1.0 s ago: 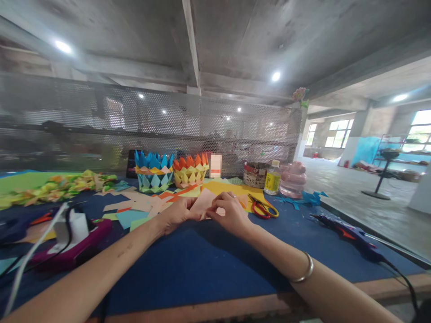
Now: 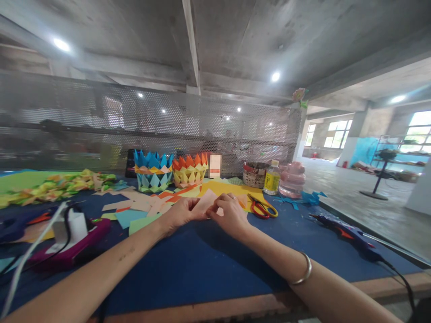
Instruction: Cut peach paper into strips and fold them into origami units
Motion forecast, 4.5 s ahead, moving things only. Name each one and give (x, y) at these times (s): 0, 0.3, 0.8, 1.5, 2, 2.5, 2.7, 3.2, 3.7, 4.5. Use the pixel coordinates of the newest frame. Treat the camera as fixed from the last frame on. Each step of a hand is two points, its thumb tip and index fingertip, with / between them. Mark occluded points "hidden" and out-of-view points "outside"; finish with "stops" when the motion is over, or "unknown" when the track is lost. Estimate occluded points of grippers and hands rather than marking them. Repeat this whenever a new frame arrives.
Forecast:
folded peach paper: (205, 205) (206, 205) (206, 202) (207, 198) (206, 197) (207, 194) (206, 193) (209, 195) (213, 194) (206, 196)
left hand: (211, 216)/(212, 211) (211, 216)/(212, 211) (208, 214)/(211, 204) (212, 208)/(209, 210) (212, 208)/(206, 210) (207, 205)/(201, 207) (206, 204)/(200, 206) (209, 206)/(206, 211) (200, 202)/(208, 185) (208, 205)/(205, 205)
right hand: (209, 212)/(212, 214) (209, 212)/(212, 214) (209, 208)/(219, 196) (210, 203)/(214, 211) (211, 204)/(218, 212) (212, 201)/(217, 209) (213, 201)/(216, 209) (209, 204)/(209, 207) (216, 203)/(217, 205) (205, 209)/(213, 206)

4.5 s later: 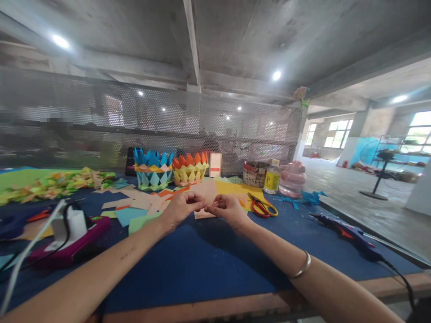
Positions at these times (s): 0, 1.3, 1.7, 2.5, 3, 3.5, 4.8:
left hand: (208, 204)/(205, 203) (208, 207)/(205, 207) (208, 206)/(204, 208) (207, 199)/(205, 194) (207, 198)/(206, 190) (203, 195)/(201, 178) (210, 201)/(209, 205)

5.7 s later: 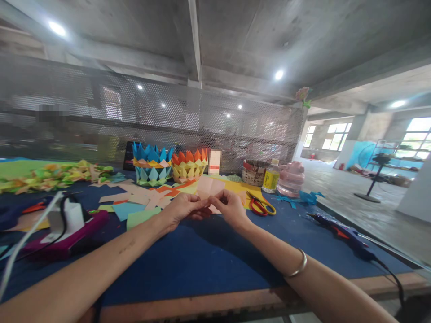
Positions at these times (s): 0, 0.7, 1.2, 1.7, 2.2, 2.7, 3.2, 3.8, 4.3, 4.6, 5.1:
left hand: (213, 199)/(210, 208) (214, 205)/(208, 209) (213, 206)/(209, 208) (214, 208)/(209, 210) (208, 210)/(204, 212) (198, 189)/(197, 190) (197, 187)/(197, 187) (204, 194)/(196, 197) (206, 201)/(198, 197) (206, 201)/(199, 198) (209, 203)/(200, 204)
right hand: (210, 198)/(214, 202) (211, 199)/(214, 203) (210, 199)/(214, 198) (212, 199)/(215, 193) (215, 196)/(220, 181) (209, 207)/(208, 196) (206, 204)/(203, 206) (206, 206)/(202, 203) (204, 207)/(201, 201) (204, 206)/(204, 204) (208, 202)/(212, 205)

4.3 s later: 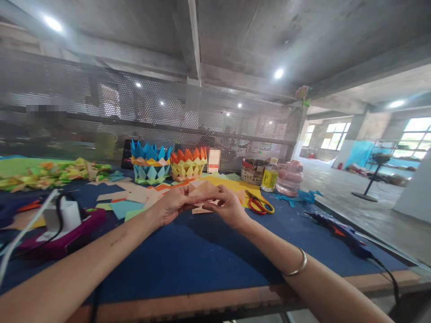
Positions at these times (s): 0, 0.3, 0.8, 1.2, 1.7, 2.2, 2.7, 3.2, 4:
right hand: (203, 206)/(200, 200) (202, 204)/(203, 203) (207, 200)/(211, 203) (206, 199)/(211, 196) (207, 200)/(216, 185) (208, 200)/(215, 184) (207, 201)/(214, 185) (208, 201)/(215, 188) (208, 202)/(203, 202)

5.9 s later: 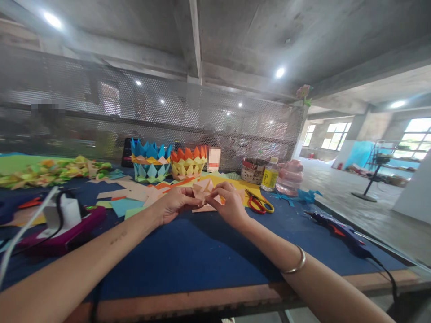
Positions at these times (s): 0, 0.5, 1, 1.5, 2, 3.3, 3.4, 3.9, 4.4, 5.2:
left hand: (206, 202)/(204, 199) (209, 204)/(207, 201) (209, 196)/(210, 201) (212, 198)/(213, 202) (210, 197)/(209, 200) (210, 200)/(206, 202) (209, 199)/(204, 202) (209, 201)/(204, 205) (205, 195)/(205, 182) (206, 197)/(203, 198)
right hand: (207, 198)/(209, 198) (207, 197)/(212, 201) (211, 193)/(214, 198) (213, 194)/(216, 198) (210, 193)/(216, 196) (215, 195)/(217, 182) (215, 194)/(217, 182) (210, 197)/(216, 183) (210, 199)/(216, 185) (205, 205)/(211, 189)

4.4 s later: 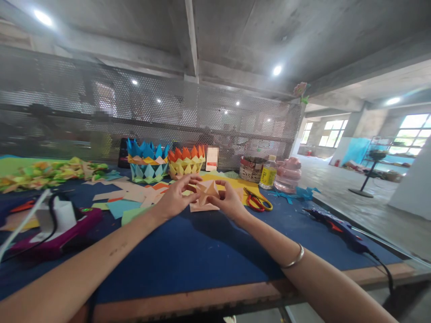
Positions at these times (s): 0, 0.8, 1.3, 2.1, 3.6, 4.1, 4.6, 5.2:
left hand: (203, 195)/(203, 182) (205, 197)/(201, 198) (204, 198)/(200, 199) (204, 199)/(199, 200) (203, 197)/(199, 199) (205, 197)/(201, 196) (205, 194)/(198, 184) (203, 194)/(200, 196)
right hand: (208, 198)/(214, 184) (203, 204)/(209, 189) (201, 207)/(208, 189) (200, 208)/(207, 190) (197, 207)/(205, 191) (199, 207)/(206, 187) (200, 207)/(209, 185) (201, 207)/(209, 185)

